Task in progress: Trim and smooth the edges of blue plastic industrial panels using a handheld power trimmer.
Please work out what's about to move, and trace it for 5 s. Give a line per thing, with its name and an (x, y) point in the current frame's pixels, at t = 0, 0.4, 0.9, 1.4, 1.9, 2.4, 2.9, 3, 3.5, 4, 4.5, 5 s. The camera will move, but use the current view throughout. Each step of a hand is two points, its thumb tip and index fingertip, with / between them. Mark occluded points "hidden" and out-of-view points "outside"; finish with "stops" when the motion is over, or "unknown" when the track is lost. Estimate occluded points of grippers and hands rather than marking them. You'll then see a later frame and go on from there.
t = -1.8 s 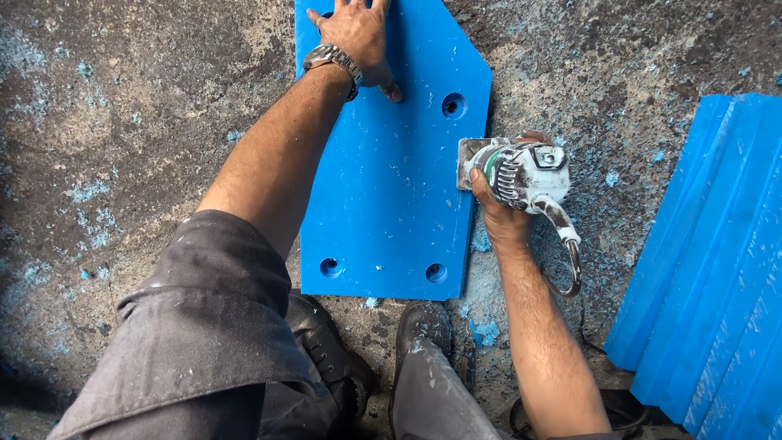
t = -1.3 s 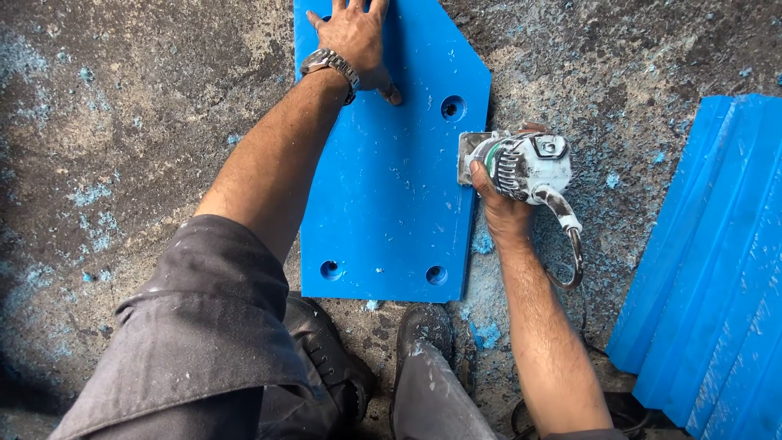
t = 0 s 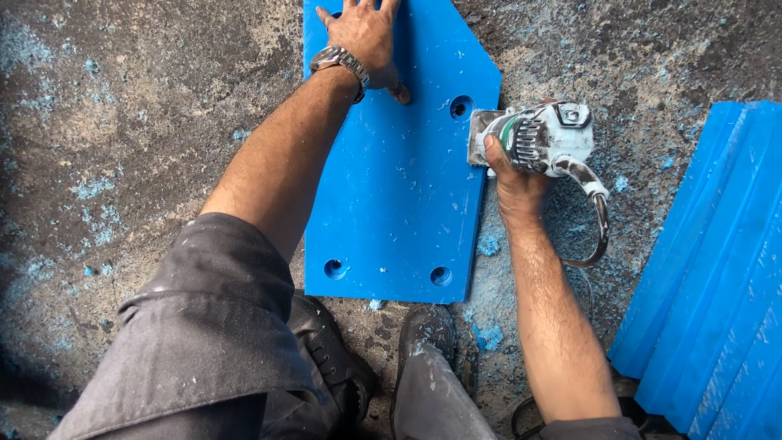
corded handheld power trimmer: (538, 138) (543, 128) (547, 117) (549, 100) (551, 88) (553, 73) (559, 59) (558, 56) (559, 46) (556, 39) (549, 34) (547, 36)
right hand: (489, 145)/(535, 111) (492, 135)/(538, 104) (497, 124)/(532, 98) (497, 111)/(531, 85) (497, 99)/(533, 73) (500, 87)/(534, 63) (503, 77)/(537, 52) (503, 76)/(539, 50) (503, 70)/(537, 45) (502, 65)/(535, 36) (497, 65)/(531, 24) (496, 64)/(537, 22)

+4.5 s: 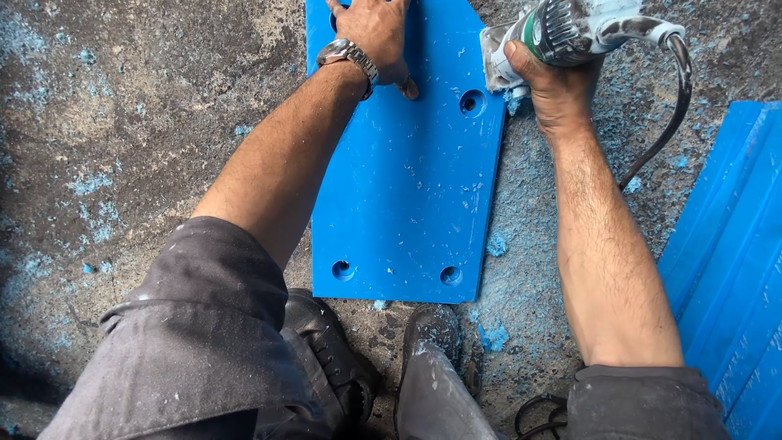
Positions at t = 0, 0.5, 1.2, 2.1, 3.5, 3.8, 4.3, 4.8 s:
blue plastic panel with four holes: (403, 145) (402, 148) (379, 185) (362, 212) stops
corded handheld power trimmer: (569, 24) (567, 27) (646, 220) (527, 348) (512, 345) (514, 343) (516, 337) (524, 326)
left hand: (412, 91)/outside (413, 101)/outside (479, 207)/(462, 144) (440, 301)/(439, 271) (434, 307)/(438, 276) (433, 308)/(438, 275) (432, 307)/(440, 275) (437, 310)/(437, 285)
right hand: (512, 58)/(549, 13) (511, 57)/(557, 11) (581, 215)/(658, 180) (482, 335)/(531, 320) (464, 323)/(515, 311) (467, 324)/(517, 311) (470, 317)/(517, 304) (480, 311)/(539, 298)

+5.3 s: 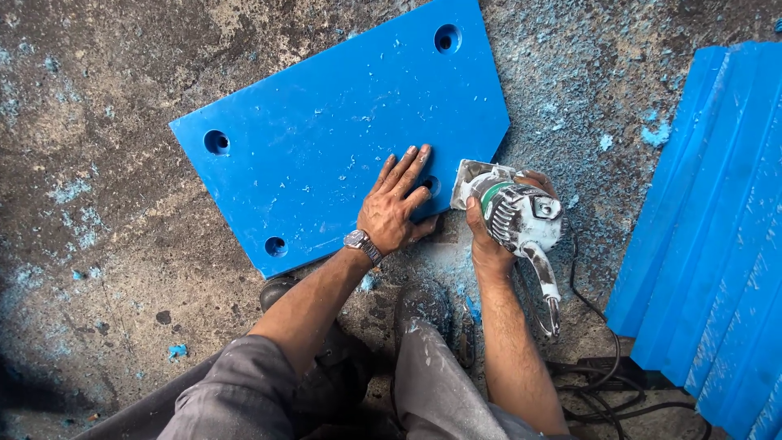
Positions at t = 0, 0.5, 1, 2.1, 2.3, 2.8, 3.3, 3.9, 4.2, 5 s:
corded handheld power trimmer: (514, 211) (517, 202) (523, 196) (534, 180) (535, 176) (541, 165) (547, 156) (555, 144) (560, 134) (575, 112)
right hand: (468, 204)/(531, 180) (470, 196)/(531, 174) (478, 192)/(519, 172) (490, 178)/(529, 157) (491, 174)/(533, 153) (493, 162)/(548, 136) (498, 155)/(550, 129) (506, 142)/(555, 117) (510, 135)/(553, 111) (520, 113)/(561, 89)

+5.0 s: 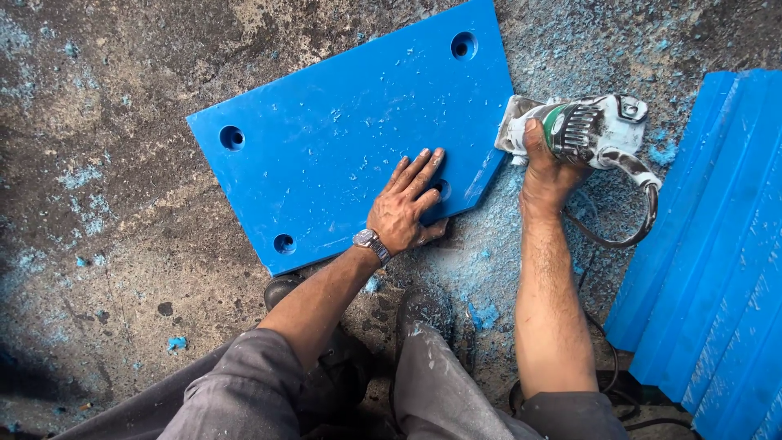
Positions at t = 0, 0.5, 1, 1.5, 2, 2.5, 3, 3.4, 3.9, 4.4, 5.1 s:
blue plastic panel with four holes: (357, 138) (355, 137) (356, 139) (356, 135) (356, 135) (355, 135) (355, 134) (357, 136) (339, 177) (347, 189) (342, 181)
corded handheld power trimmer: (582, 131) (559, 161) (572, 141) (577, 125) (574, 113) (572, 95) (569, 83) (570, 75) (542, 217) (522, 265) (524, 232)
left hand: (444, 229)/(436, 200) (442, 228)/(433, 200) (443, 229)/(434, 201) (443, 229)/(434, 200) (443, 228)/(435, 199) (444, 229)/(436, 196) (444, 229)/(435, 195) (443, 228)/(436, 197) (399, 262)/(406, 247) (433, 156)/(424, 117) (442, 129)/(427, 102)
right hand: (530, 128)/(570, 108) (514, 156)/(565, 134) (523, 141)/(577, 111) (527, 132)/(570, 98) (523, 121)/(548, 98) (521, 109)/(546, 84) (517, 97)/(542, 71) (517, 97)/(552, 63) (499, 218)/(544, 185) (477, 255)/(517, 231) (476, 227)/(518, 201)

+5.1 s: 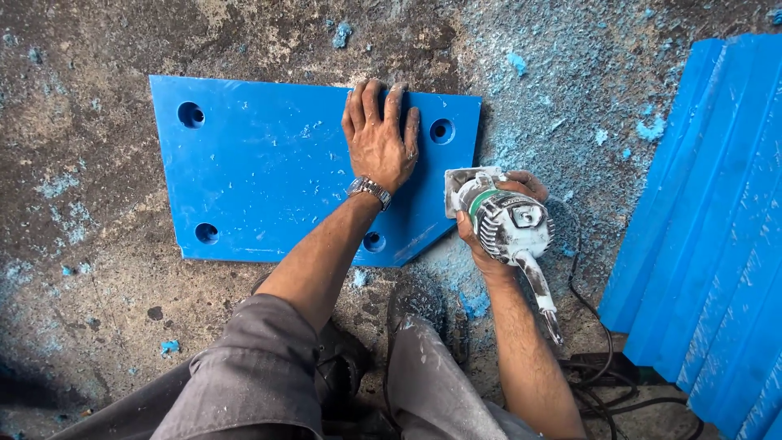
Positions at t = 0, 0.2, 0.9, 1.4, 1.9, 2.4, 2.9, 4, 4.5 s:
corded handheld power trimmer: (505, 220) (505, 220) (507, 208) (508, 196) (514, 185) (518, 175) (521, 162) (526, 134) (530, 120)
right hand: (454, 217)/(498, 187) (455, 213)/(501, 185) (461, 205)/(505, 176) (461, 195)/(506, 164) (467, 189)/(497, 164) (470, 179)/(497, 156) (471, 167)/(502, 141) (476, 141)/(506, 115) (480, 128)/(512, 101)

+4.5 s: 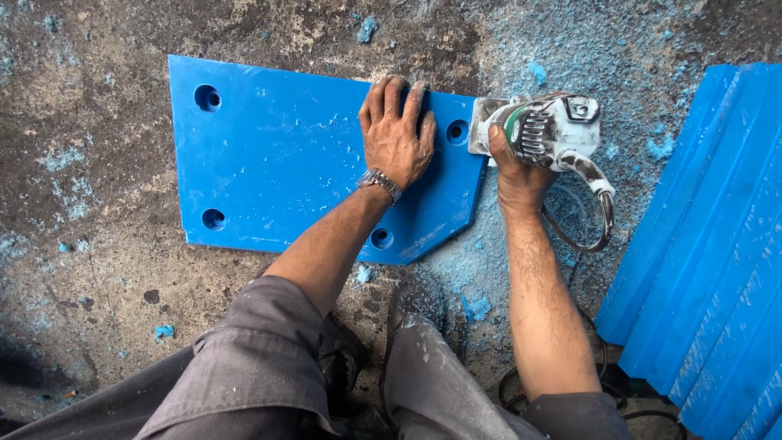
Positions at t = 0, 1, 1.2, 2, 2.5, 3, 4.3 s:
blue plastic panel with four holes: (325, 164) (326, 162) (327, 164) (328, 164) (327, 161) (324, 175) (384, 70)
corded handheld power trimmer: (544, 131) (553, 109) (555, 106) (559, 99) (560, 87) (637, 198) (501, 270)
left hand: (431, 118)/(421, 83) (433, 118)/(421, 83) (433, 118)/(421, 83) (434, 118)/(422, 83) (434, 116)/(421, 81) (481, 188)/(472, 147) (403, 230)/(421, 188)
right hand: (495, 134)/(528, 111) (501, 114)/(533, 91) (503, 112)/(532, 91) (505, 105)/(541, 75) (505, 98)/(534, 75) (587, 186)/(654, 166) (456, 263)/(502, 235)

